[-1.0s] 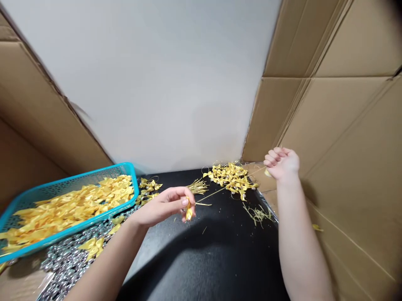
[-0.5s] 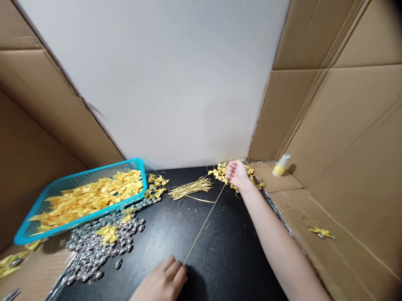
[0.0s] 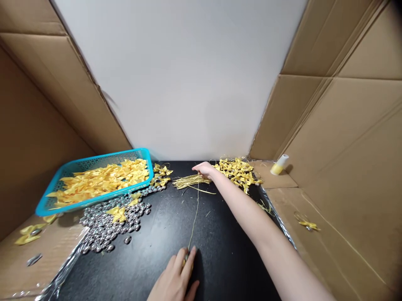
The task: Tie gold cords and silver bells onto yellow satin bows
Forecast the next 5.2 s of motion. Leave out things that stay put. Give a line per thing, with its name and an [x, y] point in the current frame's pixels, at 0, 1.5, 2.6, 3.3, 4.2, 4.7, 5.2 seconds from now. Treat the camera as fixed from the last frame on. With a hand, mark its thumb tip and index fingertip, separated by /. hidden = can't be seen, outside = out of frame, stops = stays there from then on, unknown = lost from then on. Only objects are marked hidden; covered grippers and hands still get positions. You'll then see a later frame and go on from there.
yellow satin bow with silver bell: [185, 261] [190, 277] stops
short gold cord: [202, 191] [210, 194] [170, 261] [166, 261] [167, 253] [168, 258] [170, 260]
left hand: [188, 279]/[195, 255] [215, 193]/[215, 188] [178, 245]/[178, 251] [180, 251]/[177, 254] [186, 259]/[185, 254] [187, 263]/[184, 257] [186, 264]/[183, 257]

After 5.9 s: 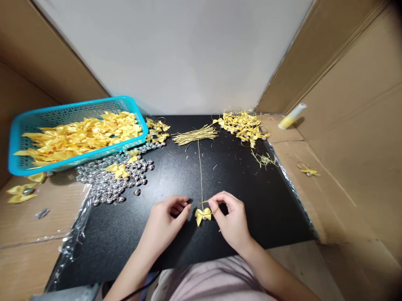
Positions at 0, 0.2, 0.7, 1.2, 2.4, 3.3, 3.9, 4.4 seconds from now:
yellow satin bow with silver bell: [203, 216] [205, 215] [206, 213] [206, 203] [207, 196] [202, 200] [205, 200] [198, 184]
short gold cord: [208, 203] [209, 206] [207, 227] [211, 218] [214, 211] [209, 207] [206, 205] [194, 190]
needle with yellow thread: [200, 171] [200, 171] [200, 171] [200, 171] [201, 164] [201, 164] [202, 164] [214, 194]
left hand: [194, 207]/[194, 202] [198, 212]/[198, 209] [202, 213]/[202, 218] [205, 204]/[207, 202] [213, 196]/[208, 195] [205, 204]/[203, 205] [214, 200]/[197, 195] [200, 184]/[185, 183]
right hand: [211, 201]/[210, 207] [212, 204]/[211, 210] [212, 214]/[208, 219] [212, 203]/[209, 208] [214, 195]/[212, 200] [208, 197]/[205, 206] [208, 194]/[209, 203] [235, 213]/[233, 222]

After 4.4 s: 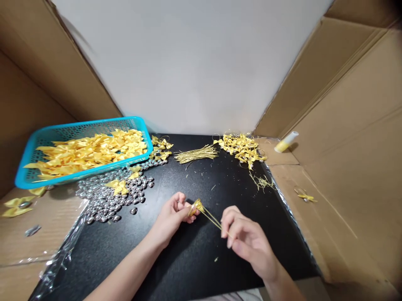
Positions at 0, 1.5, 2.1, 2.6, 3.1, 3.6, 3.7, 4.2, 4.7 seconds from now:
yellow satin bow with silver bell: [197, 207] [199, 203] [208, 206] [195, 190] [191, 195] [191, 202] [192, 206] [192, 209] [181, 191]
short gold cord: [192, 212] [191, 204] [199, 214] [190, 195] [185, 202] [181, 210] [181, 215] [183, 216] [176, 199]
needle with yellow thread: [212, 218] [251, 200] [226, 216] [224, 240] [231, 212] [235, 208] [232, 210] [257, 200] [235, 219]
left hand: [199, 205]/[184, 204] [200, 202]/[201, 199] [206, 209]/[208, 203] [196, 193]/[196, 184] [188, 200]/[192, 189] [188, 206]/[191, 193] [190, 210]/[192, 197] [190, 211]/[195, 200] [178, 194]/[180, 183]
right hand: [232, 241]/[229, 251] [311, 187]/[309, 190] [236, 215]/[234, 223] [266, 278]/[264, 281] [257, 196]/[259, 200] [265, 186]/[267, 190] [256, 185]/[258, 189] [318, 158]/[319, 164] [279, 208]/[278, 215]

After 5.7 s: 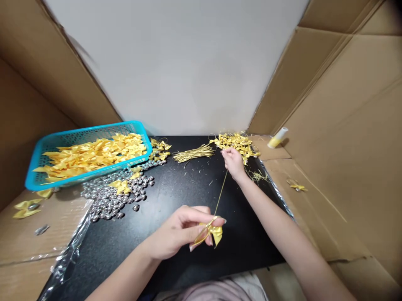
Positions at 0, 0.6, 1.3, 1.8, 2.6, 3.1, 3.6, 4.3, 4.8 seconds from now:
yellow satin bow with silver bell: [214, 232] [208, 212] [206, 210] stops
short gold cord: [203, 235] [200, 216] [200, 214] [199, 212] [199, 212] [198, 212] [201, 214] [197, 212] [201, 213]
needle with yellow thread: [221, 193] [221, 214] [218, 210] [216, 210] [214, 208] [224, 212] hidden hidden hidden
left hand: [211, 232]/[225, 224] [206, 212]/[215, 202] [203, 211]/[212, 199] [201, 209]/[210, 197] [201, 209]/[209, 196] [200, 208]/[208, 197] [202, 211]/[210, 198] [201, 208]/[207, 198] [202, 208]/[208, 201]

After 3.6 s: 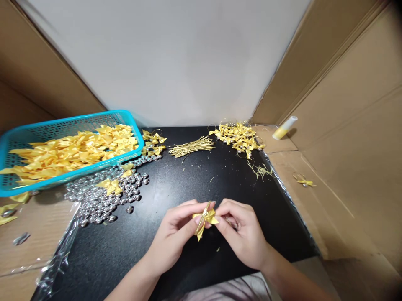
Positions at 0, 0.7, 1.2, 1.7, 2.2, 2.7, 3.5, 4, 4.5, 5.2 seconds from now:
short gold cord: [202, 222] [197, 220] [202, 222] [201, 221] [201, 223] [204, 222] [205, 227] [205, 224] [203, 224] [196, 229]
left hand: [203, 218]/[212, 203] [201, 214]/[208, 203] [203, 215]/[210, 207] [203, 214]/[210, 205] [205, 214]/[211, 210] [207, 214]/[213, 207] [206, 215]/[210, 208] [205, 216]/[209, 208] [207, 215]/[208, 207] [206, 215]/[206, 211]
right hand: [215, 217]/[213, 228] [216, 217]/[217, 228] [215, 217]/[215, 227] [214, 214]/[214, 224] [211, 215]/[212, 226] [211, 215]/[215, 223] [210, 215]/[214, 222] stops

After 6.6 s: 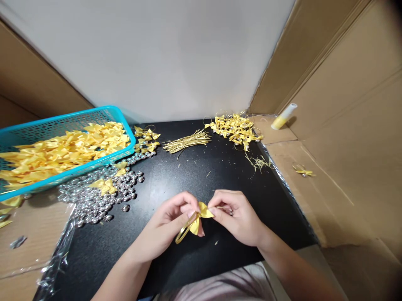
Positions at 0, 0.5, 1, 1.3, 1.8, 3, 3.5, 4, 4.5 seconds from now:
yellow satin bow with silver bell: [200, 215] [200, 217] [200, 216] [198, 213] [198, 208] [200, 202] stops
short gold cord: [184, 232] [185, 235] [177, 226] [178, 226] [180, 220] [185, 190] [184, 190] [188, 189] [187, 189]
left hand: [198, 214]/[198, 216] [198, 213]/[198, 217] [199, 211]/[193, 208] [200, 213]/[195, 215] [171, 199]/[174, 196] [191, 209]/[198, 207] [191, 207]/[197, 207] [191, 205]/[199, 207] [192, 203]/[197, 205]

